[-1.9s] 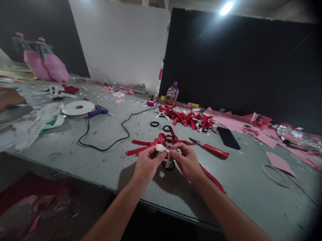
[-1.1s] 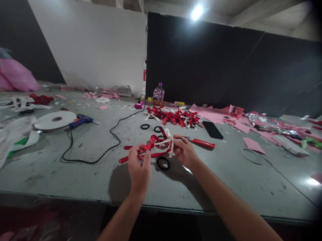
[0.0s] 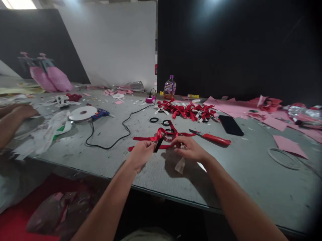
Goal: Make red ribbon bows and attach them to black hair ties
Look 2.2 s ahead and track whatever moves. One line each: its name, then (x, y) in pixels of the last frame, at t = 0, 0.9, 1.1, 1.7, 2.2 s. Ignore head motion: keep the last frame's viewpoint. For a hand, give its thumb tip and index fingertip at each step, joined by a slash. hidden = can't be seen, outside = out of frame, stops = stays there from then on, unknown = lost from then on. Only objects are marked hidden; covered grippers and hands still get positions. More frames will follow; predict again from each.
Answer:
black hair tie: (159, 143) (166, 140) (162, 142) stops
left hand: (158, 143)/(156, 153) (165, 144)/(166, 147) (158, 141)/(159, 147) (156, 141)/(159, 147) (159, 143)/(161, 142)
right hand: (176, 151)/(174, 146) (169, 140)/(167, 142) (167, 146)/(166, 150) (169, 144)/(167, 153) (166, 148)/(166, 149)

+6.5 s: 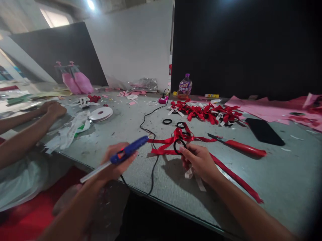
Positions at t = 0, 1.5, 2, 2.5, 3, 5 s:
black hair tie: (180, 147) (171, 157) (171, 156) (171, 156) (172, 156) (192, 136)
blue hot glue gun: hidden (143, 165) (143, 164) (143, 164) (145, 164) (119, 119)
right hand: (179, 147)/(183, 157) (171, 158)/(175, 166) (171, 158)/(175, 165) (171, 157)/(174, 165) (172, 158)/(175, 164) (192, 139)/(191, 140)

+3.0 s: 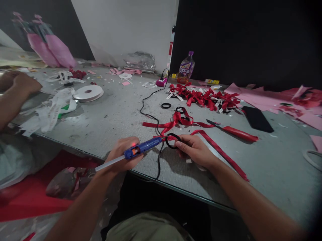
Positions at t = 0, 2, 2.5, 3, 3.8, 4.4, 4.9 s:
white ribbon bow: (194, 163) (194, 163) (194, 163) (194, 163) (194, 163) (187, 161) (193, 132)
black hair tie: (173, 141) (196, 120) (195, 120) (203, 116) (185, 108) (186, 109) (189, 115)
blue hot glue gun: (142, 148) (110, 100) stops
right hand: (174, 142)/(175, 148) (196, 123)/(193, 125) (197, 123)/(194, 124) (203, 119)/(202, 118) (184, 153)/(186, 144) (185, 160)/(187, 151) (194, 132)/(192, 134)

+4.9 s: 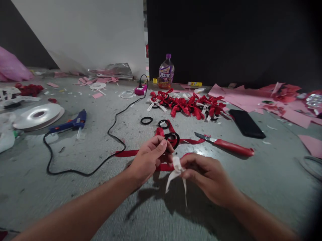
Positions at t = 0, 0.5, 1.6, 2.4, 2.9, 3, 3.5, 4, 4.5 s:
white ribbon bow: (178, 171) (181, 176) (181, 159) (180, 159) (184, 154) (185, 152) (185, 152) (185, 154) (183, 158)
black hair tie: (172, 141) (178, 148) (183, 154) (184, 155) (182, 161) (182, 160) (180, 159) (182, 162) (180, 163)
left hand: (167, 140)/(169, 147) (173, 147)/(173, 152) (179, 160)/(179, 163) (180, 162)/(178, 170) (180, 155)/(178, 159) (179, 154)/(177, 157) (168, 141)/(177, 147) (183, 159)/(179, 162) (183, 169)/(180, 168)
right hand: (180, 172)/(178, 171) (187, 162)/(183, 167) (187, 161)/(190, 158) (187, 162)/(190, 163) (187, 156)/(190, 156) (188, 153)/(188, 153) (187, 153)/(188, 151) (185, 154)/(186, 151) (184, 157)/(185, 154)

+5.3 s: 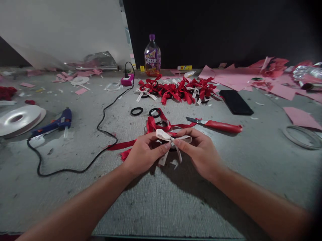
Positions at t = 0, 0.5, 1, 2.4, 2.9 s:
white ribbon bow: (172, 141) (167, 137) (172, 138) (167, 141) (166, 137)
left hand: (174, 145)/(171, 142) (171, 141)/(165, 139) (172, 140)/(173, 138) (171, 141)/(169, 151) (169, 139)/(168, 150)
right hand: (174, 140)/(177, 136) (175, 140)/(178, 132) (174, 137)/(174, 134) (175, 149)/(173, 148) (174, 147)/(174, 143)

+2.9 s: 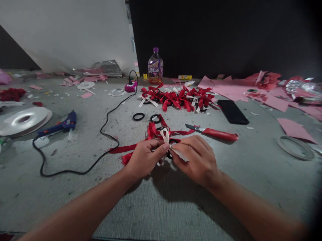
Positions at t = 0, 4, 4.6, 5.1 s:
black hair tie: (138, 116) (145, 107) (159, 86) (181, 101)
red utility knife: (215, 133) (215, 134) (225, 89) (220, 73)
left hand: (169, 144)/(168, 155) (149, 106)/(142, 108) (159, 78)/(163, 87) (182, 65)/(194, 100)
right hand: (174, 153)/(174, 148) (208, 132)/(210, 123) (213, 92)/(220, 100) (193, 84)/(198, 90)

